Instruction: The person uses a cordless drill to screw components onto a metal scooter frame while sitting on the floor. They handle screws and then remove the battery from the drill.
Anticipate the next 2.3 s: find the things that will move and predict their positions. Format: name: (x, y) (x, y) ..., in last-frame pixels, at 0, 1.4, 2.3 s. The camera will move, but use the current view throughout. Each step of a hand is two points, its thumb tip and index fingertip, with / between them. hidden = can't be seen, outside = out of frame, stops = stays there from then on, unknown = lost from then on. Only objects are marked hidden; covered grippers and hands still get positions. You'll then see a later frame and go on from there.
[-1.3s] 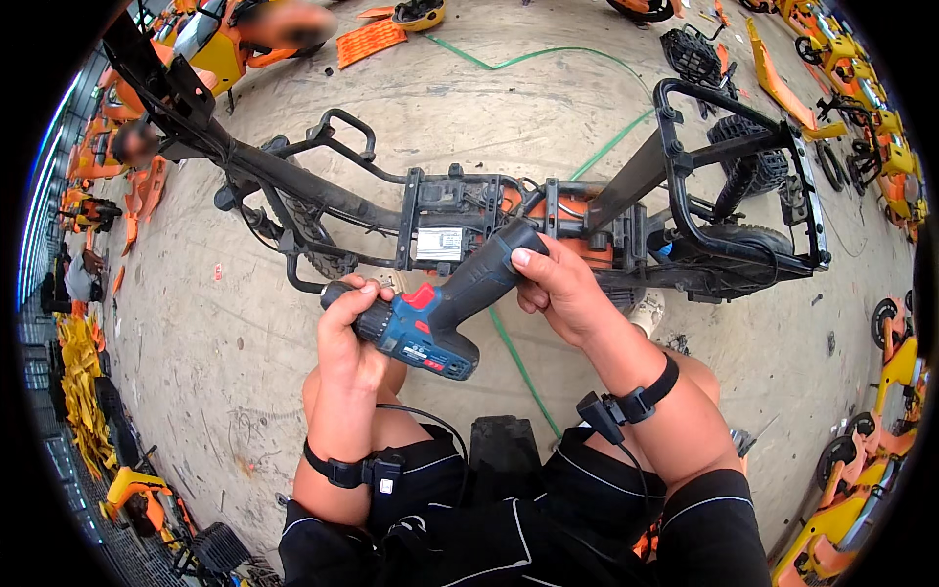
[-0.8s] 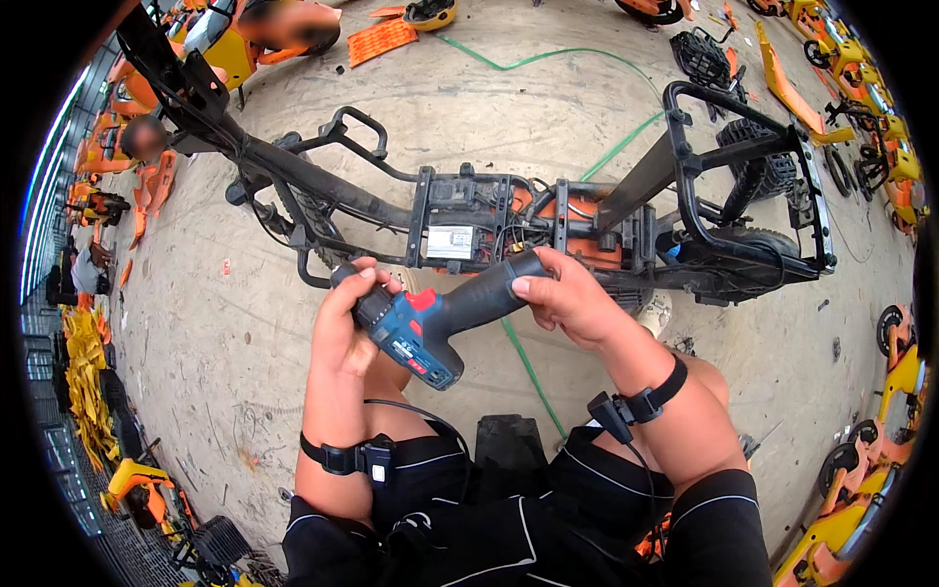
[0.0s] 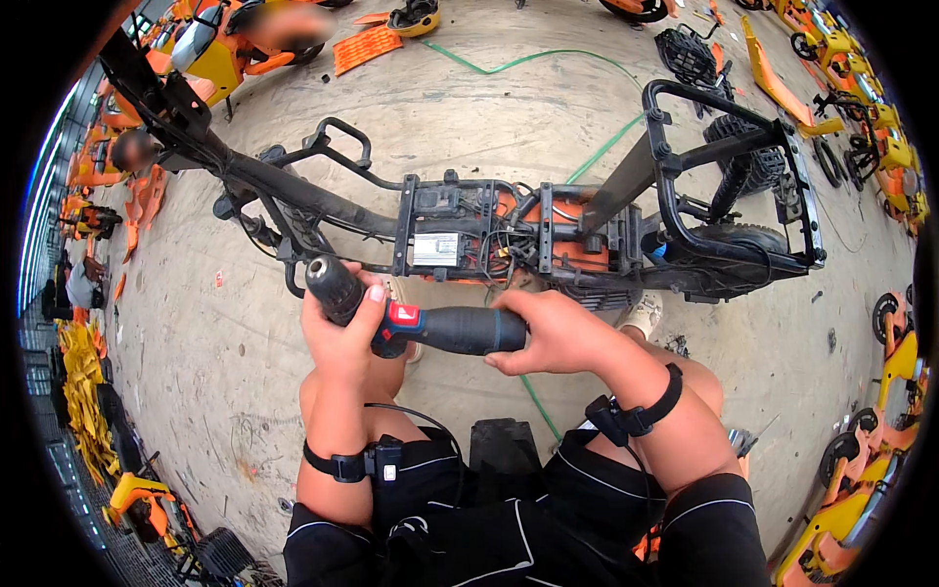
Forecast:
blue and black cordless drill: (399, 320) (347, 312) (393, 337)
black drill battery pack: (508, 330) (516, 308) (485, 350)
left hand: (376, 290)/(354, 265) (300, 270)/(325, 259) (355, 282)/(382, 275)
right hand: (495, 364)/(500, 320) (523, 358)/(509, 284) (499, 407)/(451, 320)

